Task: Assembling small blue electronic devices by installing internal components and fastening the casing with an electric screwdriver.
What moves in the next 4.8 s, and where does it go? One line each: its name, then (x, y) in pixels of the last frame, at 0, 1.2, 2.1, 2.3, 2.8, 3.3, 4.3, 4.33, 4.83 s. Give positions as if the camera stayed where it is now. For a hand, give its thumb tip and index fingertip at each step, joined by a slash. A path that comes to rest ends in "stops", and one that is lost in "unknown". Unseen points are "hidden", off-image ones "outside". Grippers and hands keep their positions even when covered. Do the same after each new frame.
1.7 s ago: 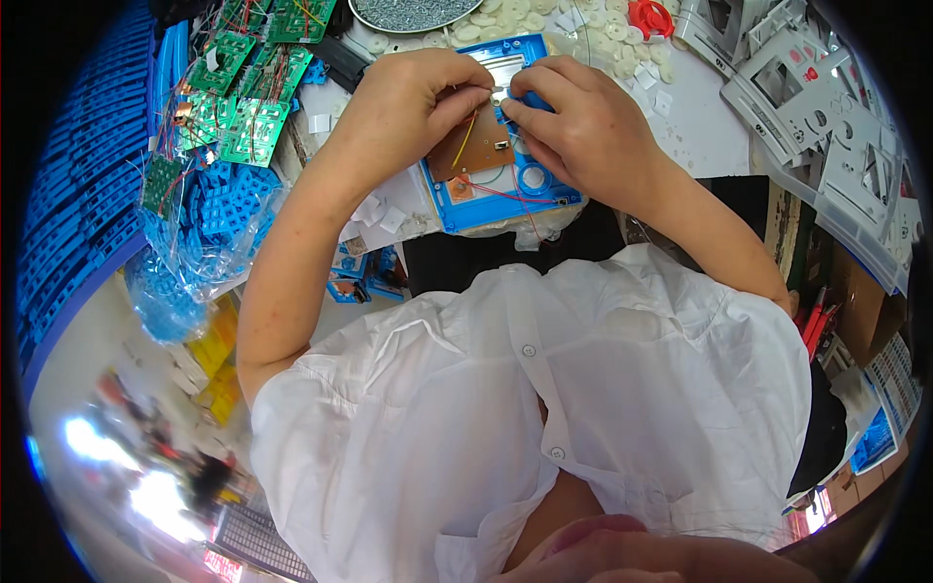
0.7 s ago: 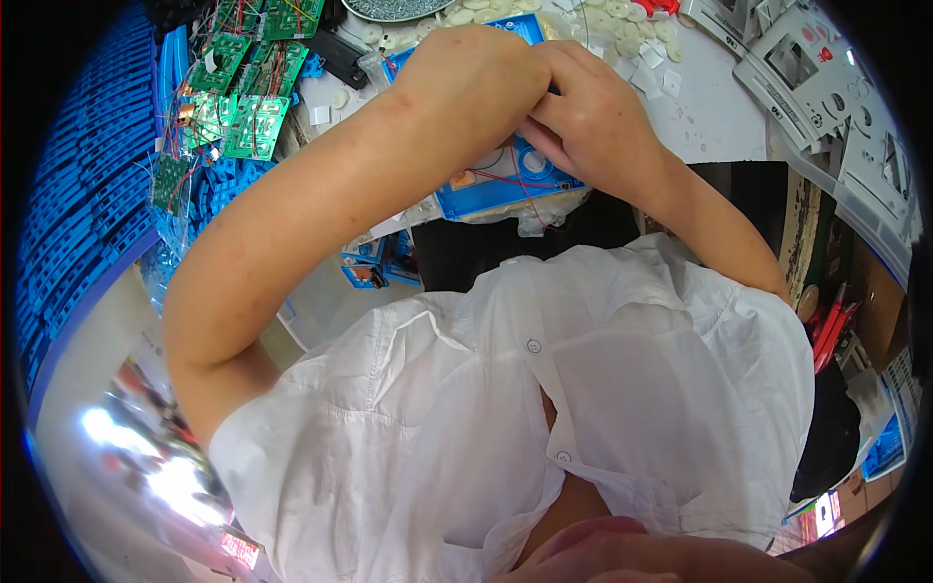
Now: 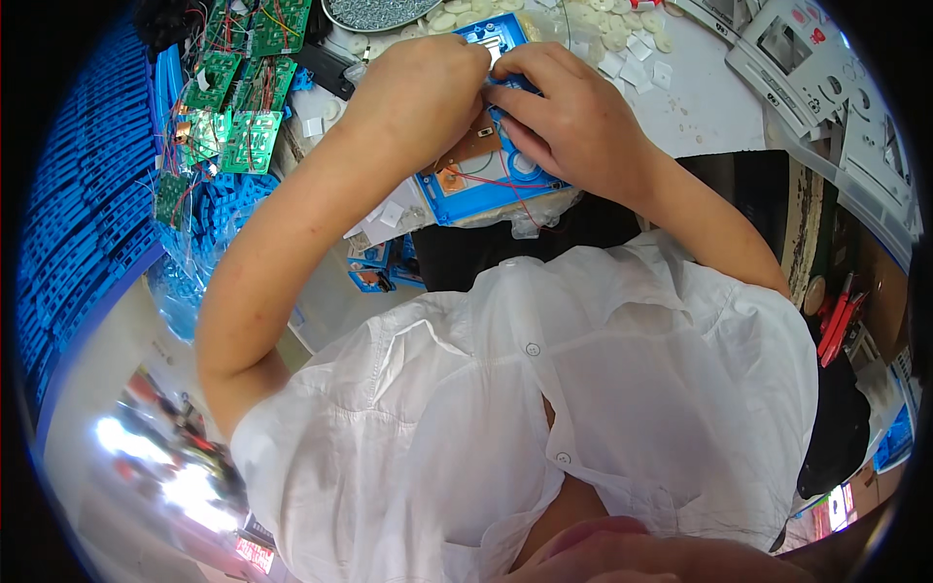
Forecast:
blue casing with brown circuit board and wires: (484, 131) (474, 130) (470, 126) (477, 123) (485, 119) (485, 121) (469, 129) (462, 123) (472, 123)
left hand: (467, 89)/(465, 80) (448, 73)/(438, 71) (337, 89)/(338, 80) (380, 62)/(375, 59) (413, 63)/(402, 53) (435, 74)/(432, 64) (448, 107)/(438, 100) (441, 103)/(431, 98) (447, 111)/(439, 104)
right hand: (513, 117)/(507, 101) (519, 119)/(490, 94) (470, 134)/(422, 105) (456, 100)/(412, 73) (475, 175)/(445, 130) (482, 186)/(449, 143) (495, 125)/(458, 80) (494, 118)/(454, 69) (464, 62)/(415, 17)

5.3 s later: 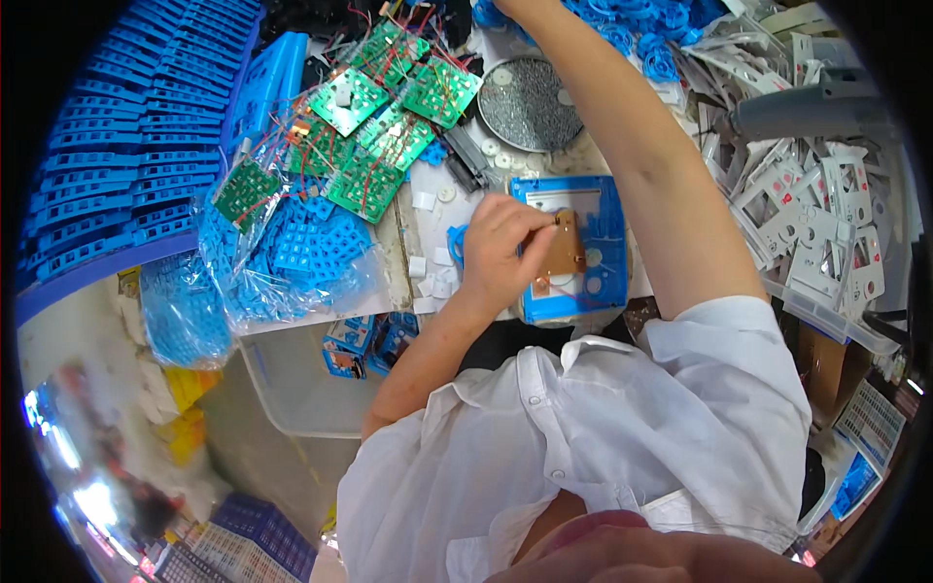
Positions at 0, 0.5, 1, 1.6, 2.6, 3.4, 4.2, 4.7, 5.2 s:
black plastic roller module: hidden (578, 98) (616, 255) (586, 224) (567, 240) stops
left hand: (548, 226)/(545, 224) (538, 221)/(534, 223) (545, 223)/(548, 219) (534, 216)/(533, 213) (539, 221)/(541, 214) (544, 226)/(544, 219) (550, 264)/(555, 229) (554, 263)/(562, 220) (549, 262)/(564, 217)
right hand: outside (595, 105)/(600, 67) (592, 270)/(575, 209) (570, 235)/(561, 161) (606, 253)/(590, 221) (608, 258)/(573, 224) (609, 260)/(575, 227) (610, 254)/(576, 225) (610, 255)/(580, 214)

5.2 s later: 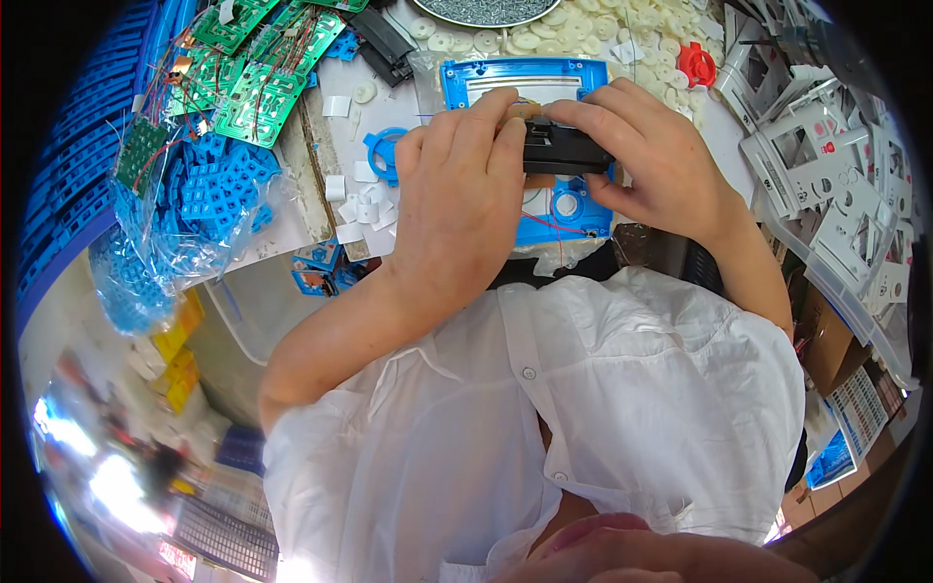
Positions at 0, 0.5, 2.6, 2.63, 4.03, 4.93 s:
black plastic roller module: (542, 149) (542, 140) (559, 139) (558, 139) (548, 142) (558, 130)
grey electric screwdriver: hidden hidden (869, 191) (868, 193) (778, 191) (812, 78)
left hand: (508, 174)/(528, 114) (506, 172)/(518, 117) (557, 147)/(550, 144) (556, 147)/(549, 144) (526, 178)/(521, 139) (528, 167)/(528, 123)

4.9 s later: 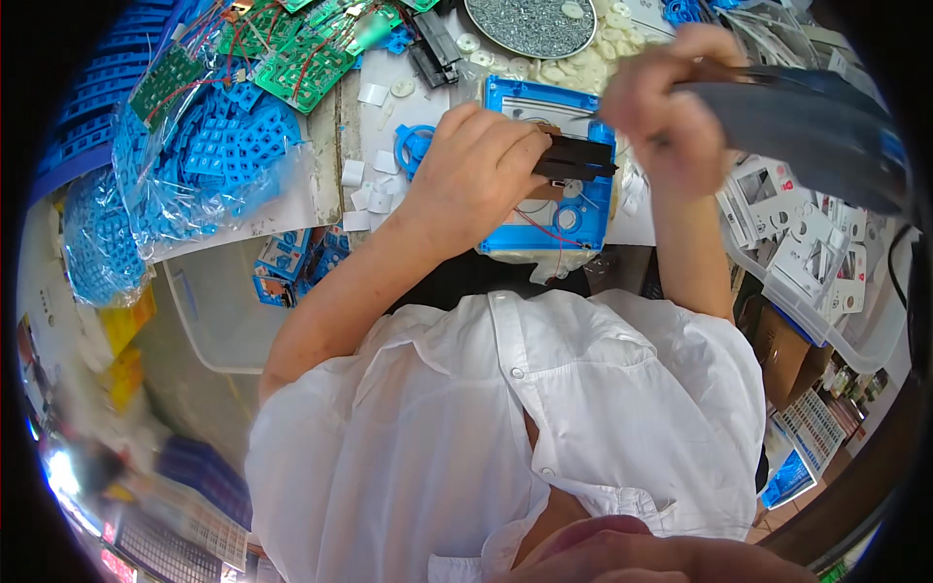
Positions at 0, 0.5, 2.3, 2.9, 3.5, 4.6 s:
black plastic roller module: (557, 156) (538, 137) (527, 109) (555, 110) (576, 111) (550, 108)
grey electric screwdriver: (780, 124) (811, 91) (763, 73) (793, 125) (822, 176) (787, 99)
left hand: (537, 181)/(549, 141) (535, 138)/(526, 103) (514, 5)/(498, 6) (593, 106)/(591, 101) (585, 126)/(586, 115) (535, 63)/(531, 52)
right hand: (665, 122)/(675, 34) (574, 170)/(573, 121) unknown

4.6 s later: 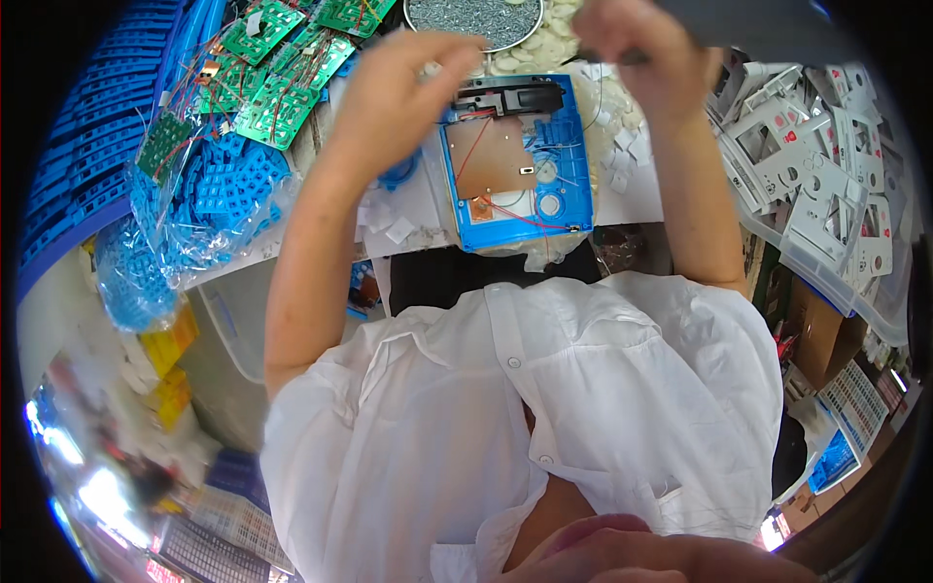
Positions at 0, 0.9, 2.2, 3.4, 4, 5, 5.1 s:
blue casing with brown circuit board and wires: (515, 163) (496, 177) hidden hidden hidden hidden hidden
black plastic roller module: (504, 99) (439, 94) hidden hidden hidden hidden hidden
grey electric screwdriver: (744, 26) hidden (669, 2) stops
blue round plastic dial: hidden hidden hidden (536, 150) (546, 167) stops
left hand: (474, 59)/(476, 48) (457, 133)/(433, 70) (203, 327)/(184, 358) (510, 144)/(521, 120) (519, 223)/(541, 181) stops
right hand: outside (684, 44)/(676, 1) (670, 71)/outside (543, 130)/(558, 127) (562, 149)/(566, 133) (742, 100)/(770, 66) (748, 95)/(770, 64)

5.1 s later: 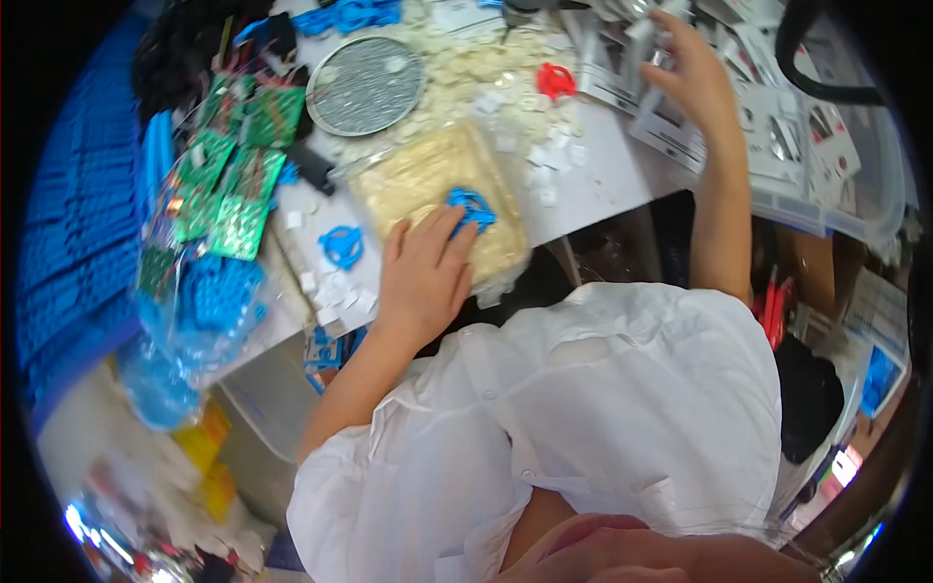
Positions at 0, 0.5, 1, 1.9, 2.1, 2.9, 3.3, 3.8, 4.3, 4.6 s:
blue casing frame with keypad holes: hidden (143, 168) (165, 152) (351, 165) (406, 216) (389, 207) (392, 195) (356, 202) (377, 209) (379, 208)
white printed front panel: hidden hidden hidden (595, 166) (556, 177) (494, 152) (493, 146) (390, 223) (385, 222) (388, 230)
white plastic front panel: (671, 128) (650, 147) (600, 192) stops
left hand: (459, 271)/(472, 226) (145, 186)/(139, 180) (167, 157)/(149, 163) (330, 252)/(352, 200) (400, 286)/(422, 257) (454, 239)/(422, 194) (352, 215)/(321, 194) (314, 256)/(332, 211) (381, 272)/(346, 225) (379, 278)/(343, 231)

